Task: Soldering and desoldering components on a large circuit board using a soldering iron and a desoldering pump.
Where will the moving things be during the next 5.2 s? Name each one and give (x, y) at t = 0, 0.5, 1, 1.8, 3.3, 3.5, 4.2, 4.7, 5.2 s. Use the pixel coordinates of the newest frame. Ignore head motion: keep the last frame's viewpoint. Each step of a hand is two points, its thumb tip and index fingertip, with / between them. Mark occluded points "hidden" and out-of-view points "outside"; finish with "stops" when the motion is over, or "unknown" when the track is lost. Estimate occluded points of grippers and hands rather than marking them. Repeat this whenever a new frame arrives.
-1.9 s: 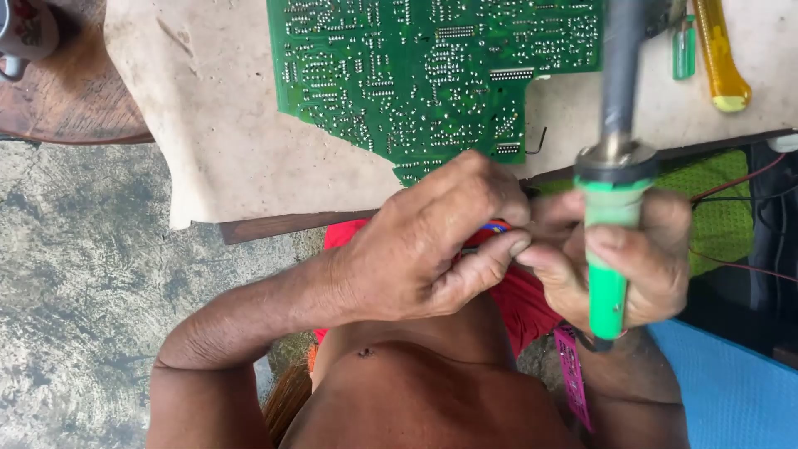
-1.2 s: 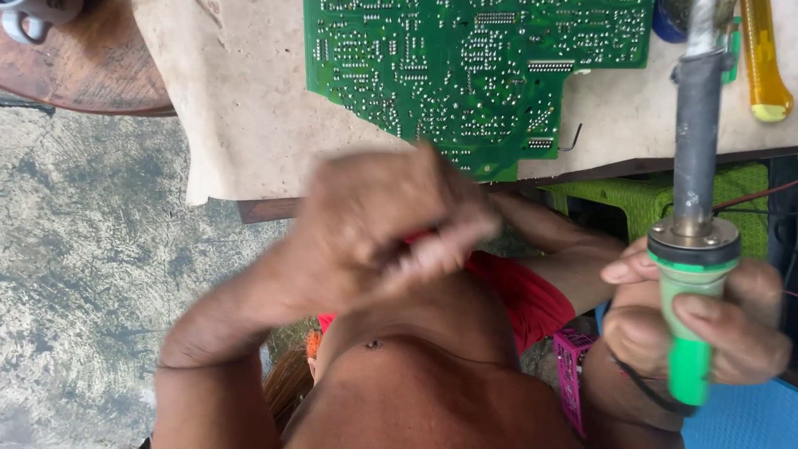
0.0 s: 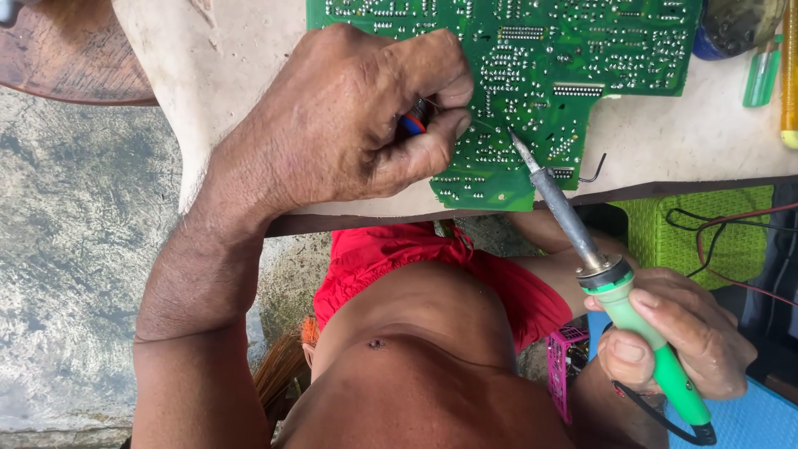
green-handled soldering iron: (603, 272) (595, 271) (592, 272) (590, 276) (589, 276) (589, 276) (576, 277) (579, 275) (583, 276)
red and blue solder wire spool: (414, 123) (415, 125) (418, 130) (427, 148) stops
left hand: (442, 121)/(445, 113) (432, 130)/(444, 123) (437, 134)/(449, 125) (446, 136)/(455, 146) (440, 138)/(451, 150) stops
right hand: (627, 324)/(642, 299) (611, 330)/(634, 295) (610, 332)/(632, 295) (603, 336)/(628, 300) (608, 336)/(630, 299) (607, 331)/(628, 299) (583, 333)/(605, 302) (589, 333)/(613, 299) (594, 333)/(618, 296)

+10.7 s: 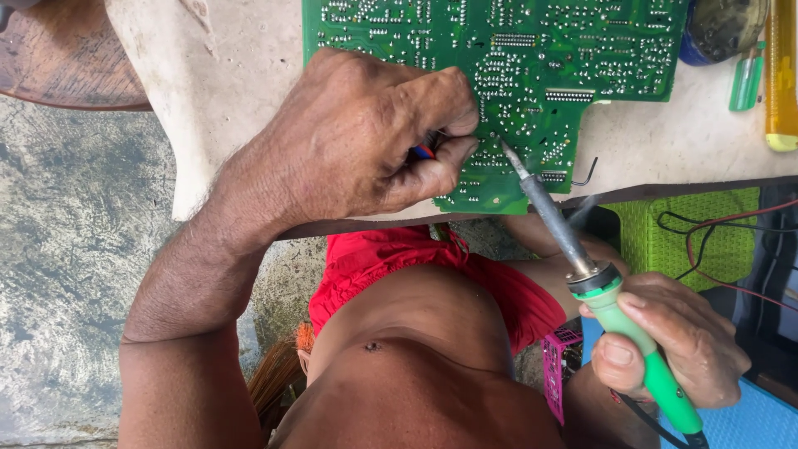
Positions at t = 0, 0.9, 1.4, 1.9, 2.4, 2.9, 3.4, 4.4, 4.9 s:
green-handled soldering iron: (595, 278) (588, 274) (588, 275) (591, 273) (576, 274) (566, 270) stops
red and blue solder wire spool: (424, 151) (426, 151) (426, 150) (417, 140) (405, 142) stops
left hand: (442, 144)/(449, 148) (442, 145)/(450, 149) (445, 145)/(451, 147) (459, 134)/(444, 129) (423, 137)/(429, 137) (427, 134)/(430, 130) stops
right hand: (609, 332)/(628, 297) (609, 327)/(625, 287) (606, 324)/(624, 289) (608, 328)/(625, 292) (596, 327)/(612, 289) (582, 326)/(601, 290) stops

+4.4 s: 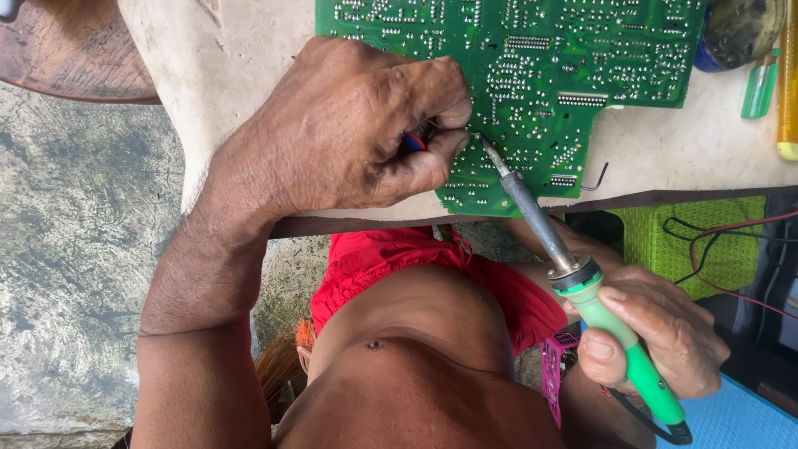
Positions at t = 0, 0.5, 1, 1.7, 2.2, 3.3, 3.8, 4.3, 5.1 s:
green-handled soldering iron: (574, 274) (572, 273) (574, 275) (576, 279) (574, 281) (594, 265) (590, 266) stops
right hand: (592, 334)/(613, 294) (591, 332)/(612, 293) (593, 332)/(614, 293) (594, 333)/(615, 294) (592, 336)/(614, 298) (634, 277)/(588, 298) (625, 317)/(632, 273) (633, 321)/(633, 284) (620, 332)/(628, 291)

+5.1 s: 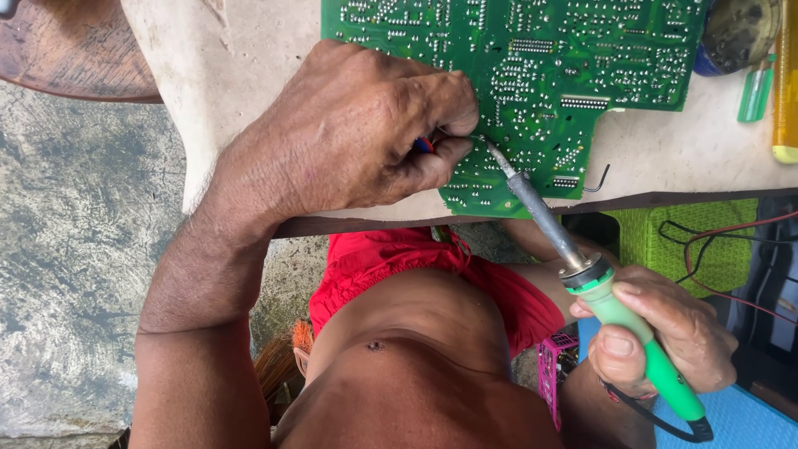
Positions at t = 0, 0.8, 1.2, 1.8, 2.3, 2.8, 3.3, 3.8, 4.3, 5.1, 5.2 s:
green-handled soldering iron: (586, 272) (581, 274) (610, 278) (588, 288) (584, 289) (581, 288) (569, 289) stops
red and blue solder wire spool: (424, 145) (419, 141) (426, 143) (435, 153) stops
left hand: (435, 145)/(443, 141) (433, 143)/(442, 135) (456, 134)/(455, 133) (445, 148)/(454, 152) (451, 149)/(456, 153) (449, 149)/(454, 155) (442, 157)/(452, 158) (444, 156)/(451, 156) stops
right hand: (618, 332)/(626, 291) (602, 321)/(614, 284) (647, 335)/(648, 296) (600, 342)/(625, 305) (597, 347)/(621, 310) (595, 344)/(617, 309) (572, 342)/(597, 316) (569, 343)/(585, 324) stops

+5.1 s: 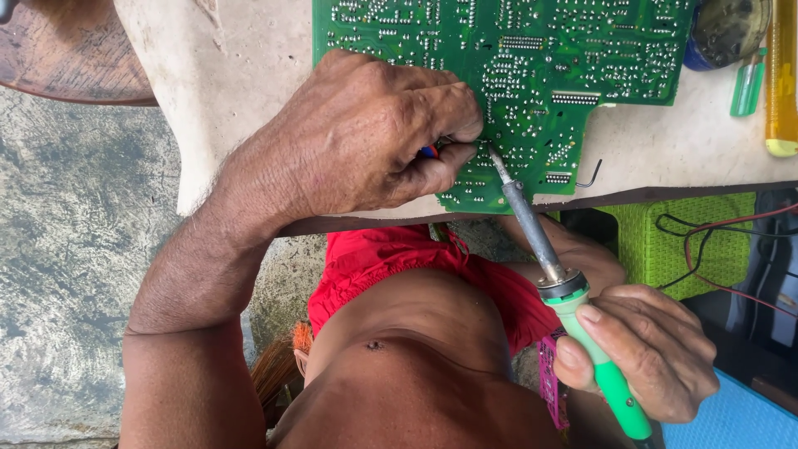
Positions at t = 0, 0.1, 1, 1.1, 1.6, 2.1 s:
red and blue solder wire spool: (429, 151) (431, 150) (427, 150) (430, 150) (426, 145) (414, 116)
left hand: (445, 145)/(450, 148) (442, 145)/(450, 149) (440, 148)/(446, 151) (442, 148)/(448, 150) (440, 142)/(448, 146) (440, 102)/(447, 104)
right hand: (564, 335)/(585, 312) (564, 336)/(587, 312) (560, 335)/(585, 312) (560, 334)/(584, 312) (558, 334)/(583, 309) (576, 345)/(604, 319)

